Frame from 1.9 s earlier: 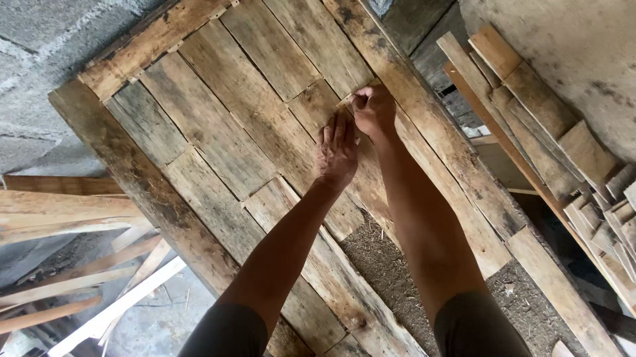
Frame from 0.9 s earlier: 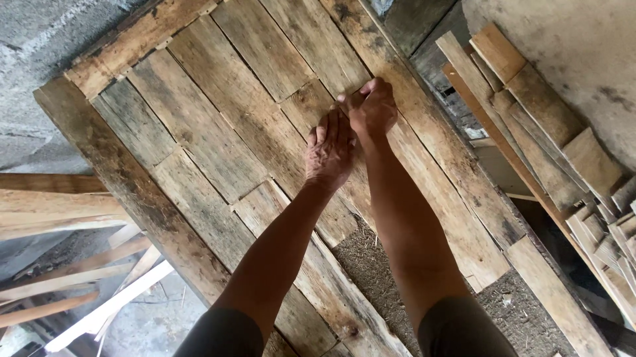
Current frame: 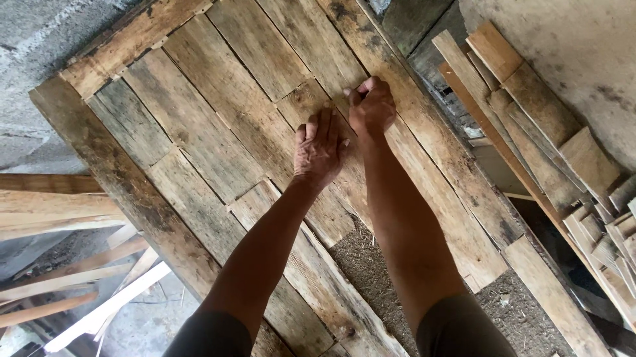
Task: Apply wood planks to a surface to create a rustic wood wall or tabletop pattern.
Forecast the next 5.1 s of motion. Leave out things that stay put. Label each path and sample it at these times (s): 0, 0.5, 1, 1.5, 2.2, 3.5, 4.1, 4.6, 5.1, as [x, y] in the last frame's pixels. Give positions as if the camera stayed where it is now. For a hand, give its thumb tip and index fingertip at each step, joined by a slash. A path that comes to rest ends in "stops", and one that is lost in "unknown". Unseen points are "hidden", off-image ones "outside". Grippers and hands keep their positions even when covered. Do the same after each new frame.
left hand: [347, 142]/[332, 109] [344, 142]/[330, 110] [348, 144]/[331, 111] [347, 140]/[331, 117] outside/[329, 349] outside outside outside outside
right hand: [346, 90]/[364, 92] [341, 92]/[362, 93] [345, 93]/[364, 94] [368, 141]/[372, 129] outside outside outside outside outside

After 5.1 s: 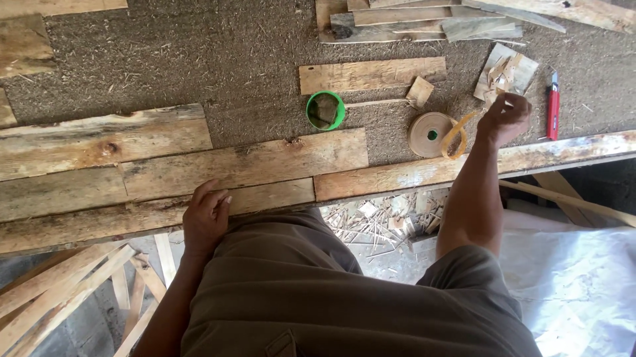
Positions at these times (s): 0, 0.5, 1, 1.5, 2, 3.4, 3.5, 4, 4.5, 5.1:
short brown paper tape strip: [500, 94] [501, 84] [315, 116] [315, 111] [318, 113] [302, 110] [302, 109] [249, 113] [85, 115] outside
left hand: [228, 198]/[225, 192] [239, 190]/[237, 183] [301, 120]/[286, 117] [314, 105]/[292, 108] [307, 104]/[289, 108] [301, 108]/[286, 97] [301, 111]/[287, 99] [251, 115]/[241, 105] [82, 118]/[68, 110] outside
right hand: [507, 95]/[504, 97] [502, 89]/[495, 93] [324, 118]/[327, 127] [320, 114]/[320, 123] [328, 114]/[326, 121] [327, 138]/[314, 107] [325, 140]/[313, 107] [247, 123]/[252, 104] [86, 110]/[91, 108] outside

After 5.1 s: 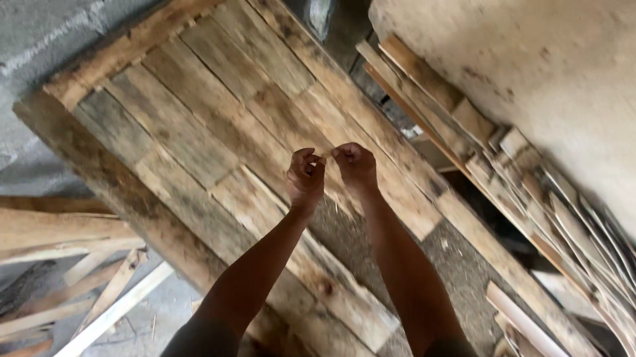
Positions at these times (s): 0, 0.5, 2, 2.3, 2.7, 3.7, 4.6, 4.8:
short brown paper tape strip: [327, 155] [322, 80] [315, 69] stops
left hand: [324, 156]/[314, 150] [323, 109]/[310, 83] [326, 103]/[313, 73] [326, 102]/[313, 75] [325, 105]/[312, 76] [326, 104]/[308, 77] [326, 114]/[303, 72] [328, 116]/[306, 72]
right hand: [336, 150]/[335, 153] [331, 79]/[335, 82] [320, 68]/[325, 71] [324, 64]/[336, 64] [326, 65]/[336, 67] [319, 65]/[336, 63] [322, 78]/[331, 62] [336, 110]/[340, 97]

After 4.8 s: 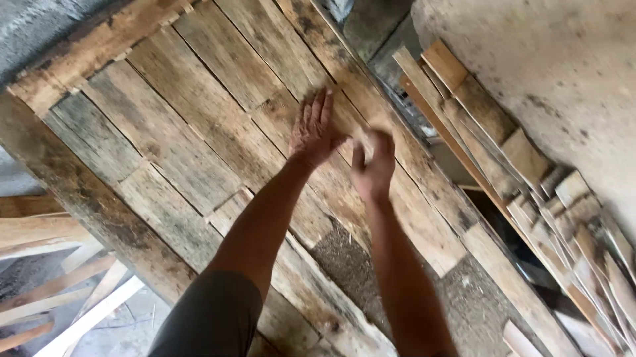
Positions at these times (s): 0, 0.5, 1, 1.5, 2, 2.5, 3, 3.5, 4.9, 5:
left hand: [348, 139]/[327, 88] [355, 149]/[354, 116] [346, 345]/[349, 317] outside outside outside outside outside stops
right hand: [360, 143]/[366, 129] outside/[341, 355] outside outside outside outside outside outside outside outside

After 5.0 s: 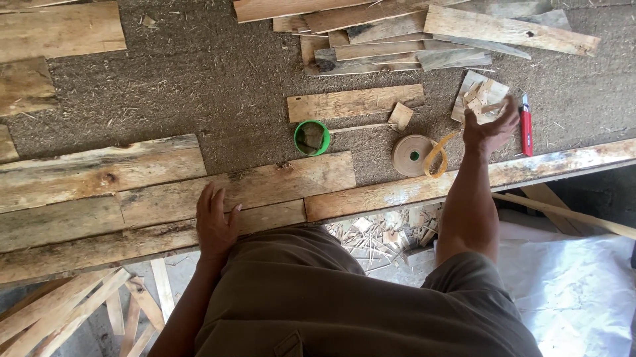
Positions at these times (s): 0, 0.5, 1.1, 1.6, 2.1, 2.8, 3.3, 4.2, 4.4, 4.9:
short brown paper tape strip: hidden hidden hidden hidden hidden [480, 110] [471, 97] [316, 149] [313, 150] [308, 146]
left hand: [239, 205]/[221, 188] [237, 206]/[222, 190] [236, 208]/[221, 190] [237, 208]/[223, 189] [237, 208]/[223, 189] [237, 208]/[223, 190] [250, 191]/[232, 171] [315, 149]/[311, 145] [314, 152]/[311, 148] [304, 146]/[302, 139]
right hand: [470, 112]/[510, 95] [488, 108]/[494, 94] [473, 111]/[492, 100] [482, 115]/[502, 91] [463, 114]/[508, 89] [473, 117]/[514, 91] [459, 97]/[473, 83] [314, 153]/[315, 146] [311, 157]/[313, 140] [314, 147]/[312, 142]

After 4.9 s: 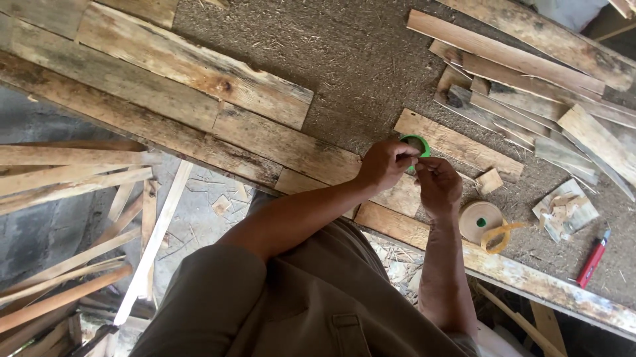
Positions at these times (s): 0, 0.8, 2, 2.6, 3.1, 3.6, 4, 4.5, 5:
short brown paper tape strip: [416, 162] [418, 152] [421, 154] [415, 150] [411, 141] [348, 122] [277, 85] [231, 40] outside
left hand: [415, 160]/[415, 153] [398, 136]/[400, 126] [415, 142]/[415, 129] [412, 141]/[413, 129] [405, 134]/[402, 122] [346, 122]/[346, 95] [265, 80]/[259, 53] [215, 33]/[200, 3] outside
right hand: [419, 165]/[419, 160] [425, 154]/[442, 147] [426, 154]/[442, 146] [433, 170]/[429, 146] [423, 183]/[425, 146] [347, 129]/[350, 112] [285, 91]/[286, 78] [247, 45]/[246, 32] outside

